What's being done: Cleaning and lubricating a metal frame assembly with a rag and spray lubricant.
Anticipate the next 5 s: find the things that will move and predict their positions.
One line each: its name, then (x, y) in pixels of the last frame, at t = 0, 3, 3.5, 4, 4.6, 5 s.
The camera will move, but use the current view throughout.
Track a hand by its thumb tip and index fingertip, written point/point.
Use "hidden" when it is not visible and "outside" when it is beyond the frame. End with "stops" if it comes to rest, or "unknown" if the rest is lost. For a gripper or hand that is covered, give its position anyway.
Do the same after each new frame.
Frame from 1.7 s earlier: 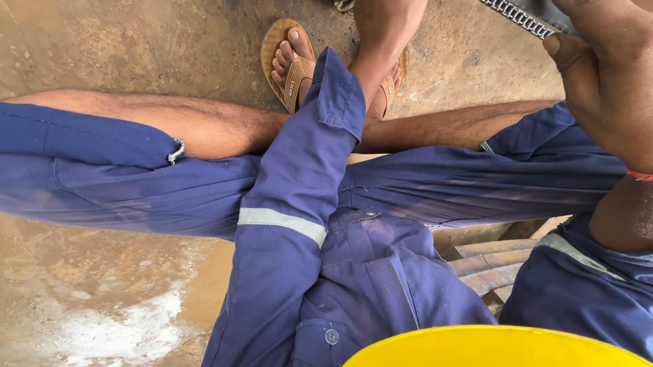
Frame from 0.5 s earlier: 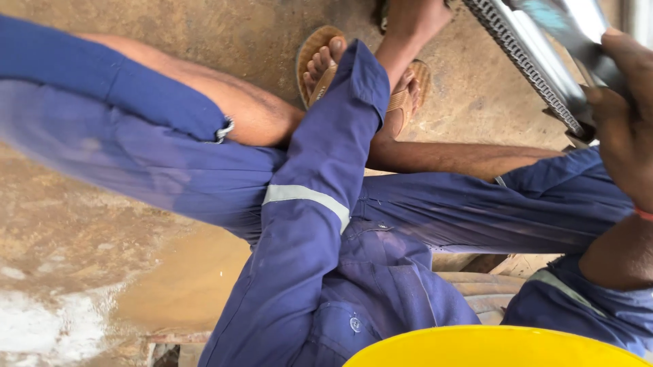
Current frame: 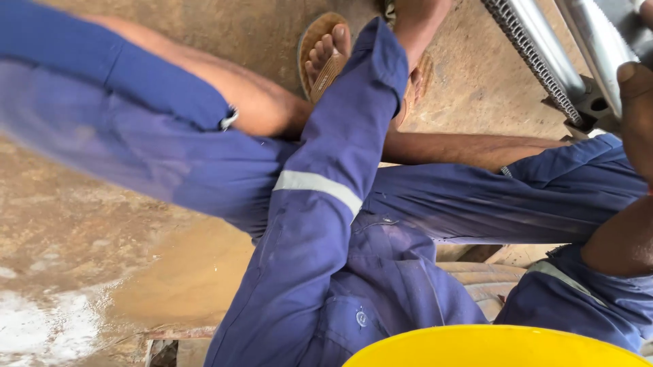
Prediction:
dirty olive-brown rag: (389, 10) (385, 13) (381, 6) (389, 7) (508, 81) (534, 94)
flat metal blade with blue paint: (624, 24) hidden hidden outside (605, 23) (641, 43)
left hand: (449, 17)/(453, 3) (471, 0)/(460, 19) outside outside (502, 104)/(514, 82) (538, 90)/(536, 89)

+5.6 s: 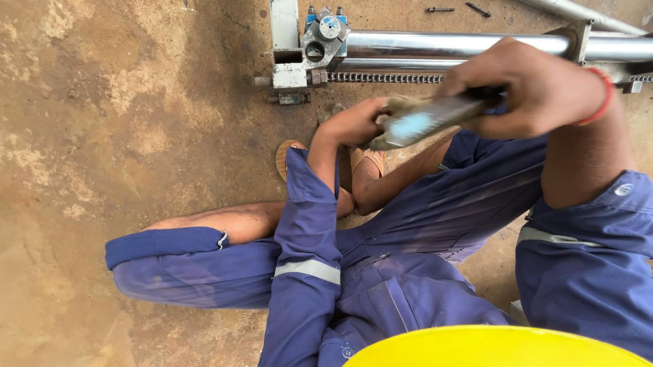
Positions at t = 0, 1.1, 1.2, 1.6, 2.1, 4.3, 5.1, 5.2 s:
dirty olive-brown rag: (400, 114) (359, 142) (361, 151) (350, 153) (366, 154) (340, 119) (362, 135) (370, 129)
flat metal blade with blue paint: (437, 116) (363, 112) (364, 119) (359, 165) (388, 69) hidden (511, 21) outside
left hand: (395, 107)/(405, 108) (355, 173)/(352, 124) (351, 166)/(348, 122) (353, 195)/(356, 165) (364, 144)/(364, 131) (367, 88)/(360, 90) (364, 109)/(359, 100) (365, 106)/(364, 100)
right hand: (481, 118)/(446, 99) (389, 150)/(377, 127) (389, 149)/(383, 133) (398, 178)/(382, 171) (433, 100)/(439, 89) unknown

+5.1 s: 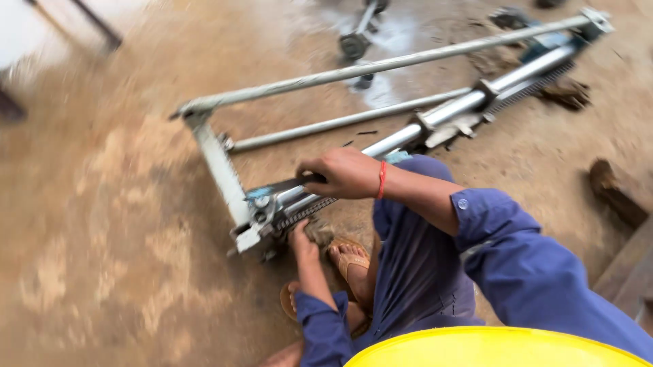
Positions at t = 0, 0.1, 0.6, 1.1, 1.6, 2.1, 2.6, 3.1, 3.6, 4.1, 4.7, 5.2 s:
dirty olive-brown rag: (319, 238) (322, 229) (325, 216) (311, 215) (319, 223) (316, 227) (314, 220) (312, 219) (309, 219) (304, 218) (300, 240) (304, 241)
flat metal blade with blue paint: (283, 186) (296, 155) (320, 172) (344, 189) (367, 205) stops
left hand: (307, 219)/(302, 214) (307, 217)/(306, 212) (301, 209)/(304, 201) (303, 210)/(305, 202) (305, 216)/(309, 206) (298, 211)/(304, 203) (292, 208)/(298, 202) (290, 208)/(295, 206) (288, 207)/(294, 204) (281, 209)/(288, 206) (307, 219)/(293, 217) (313, 231)/(312, 231)
right hand: (310, 189)/(305, 177) (332, 163)/(325, 148) (413, 187)/(412, 187) (388, 212)/(389, 209) (424, 153)/(455, 113) (513, 35)/(637, 13) (473, 48)/outside (374, 123)/(368, 118) (285, 171)/(281, 159) (296, 170)/(282, 158) (296, 170)/(280, 159) (300, 181)/(287, 171)

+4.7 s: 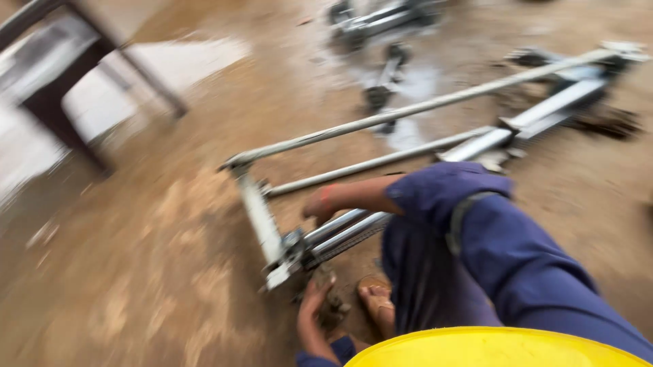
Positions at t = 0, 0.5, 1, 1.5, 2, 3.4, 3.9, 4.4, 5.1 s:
dirty olive-brown rag: (326, 301) (330, 301) (303, 298) (281, 282) (279, 280) (278, 275) (278, 281) (277, 276) (320, 366)
left hand: (333, 279)/(322, 276) (339, 291)/(338, 291) (311, 294)/(309, 296) (293, 284)/(276, 277) (290, 280)/(272, 284) (289, 276)/(281, 287) (289, 279)/(284, 285) (289, 271)/(278, 271) (368, 352)/(346, 315)
right hand: (319, 228)/(306, 219) (322, 239)/(312, 230) (323, 237)/(313, 227) (318, 240)/(309, 230) (318, 238)/(310, 228) (343, 124)/(339, 105) unknown

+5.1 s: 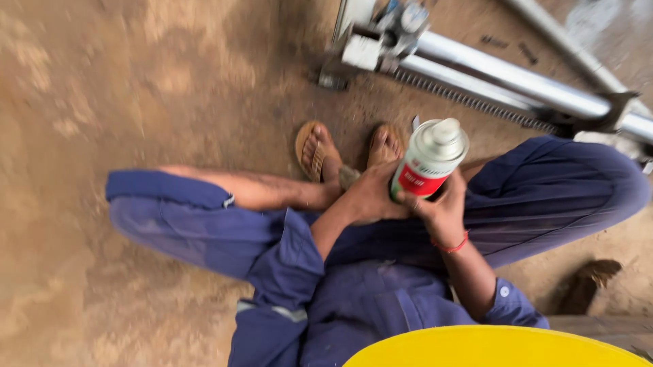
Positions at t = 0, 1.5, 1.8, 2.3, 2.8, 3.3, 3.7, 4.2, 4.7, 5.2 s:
dirty olive-brown rag: (350, 178) (333, 163) (335, 164) (334, 163) (334, 162) (324, 162) stops
lubricant spray can: (426, 163) (374, 112) (381, 106) (376, 107) (372, 112) (365, 119) (369, 113) (365, 117) (368, 117) (361, 119)
left hand: (414, 212)/(417, 168) (388, 145)/(361, 119) (386, 144)/(359, 113) (385, 141)/(358, 117) (383, 147)/(359, 129) (365, 155)/(358, 137) (359, 146)/(357, 140) stops
right hand: (400, 194)/(428, 153) (363, 113)/(386, 77) (371, 105)/(395, 73) (366, 103)/(389, 71) (362, 109)/(381, 77) (357, 119)/(373, 87) (357, 112)/(380, 87) (354, 117)/(378, 85) (359, 117)/(383, 87) (350, 116)/(367, 86)

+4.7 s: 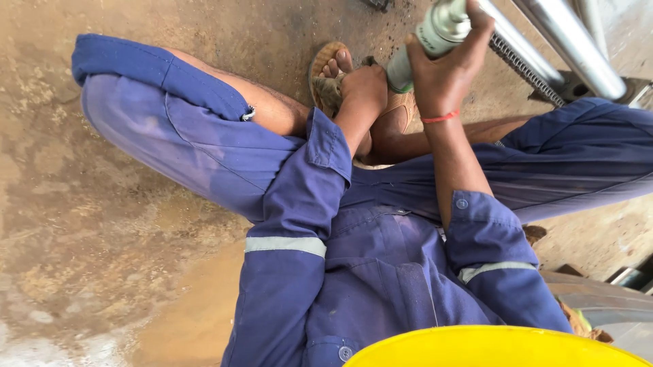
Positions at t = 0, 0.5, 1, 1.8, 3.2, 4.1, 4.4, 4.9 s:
lubricant spray can: (424, 47) (409, 47) (404, 61) (433, 58) (405, 74) (395, 71) (386, 63) (379, 56)
left hand: (380, 82)/(377, 80) (376, 83)/(375, 79) (374, 82)/(374, 81) (373, 85)/(375, 82) (376, 78)/(374, 80) (372, 88)/(372, 86) (373, 91)/(373, 92) (377, 110)/(377, 112)
right hand: (410, 43)/(463, 7) (394, 40)/(437, 1) (391, 53)/(423, 5) (421, 37)/outside (389, 62)/(415, 18) (380, 53)/(400, 12) (372, 45)/(396, 4) (361, 42)/outside

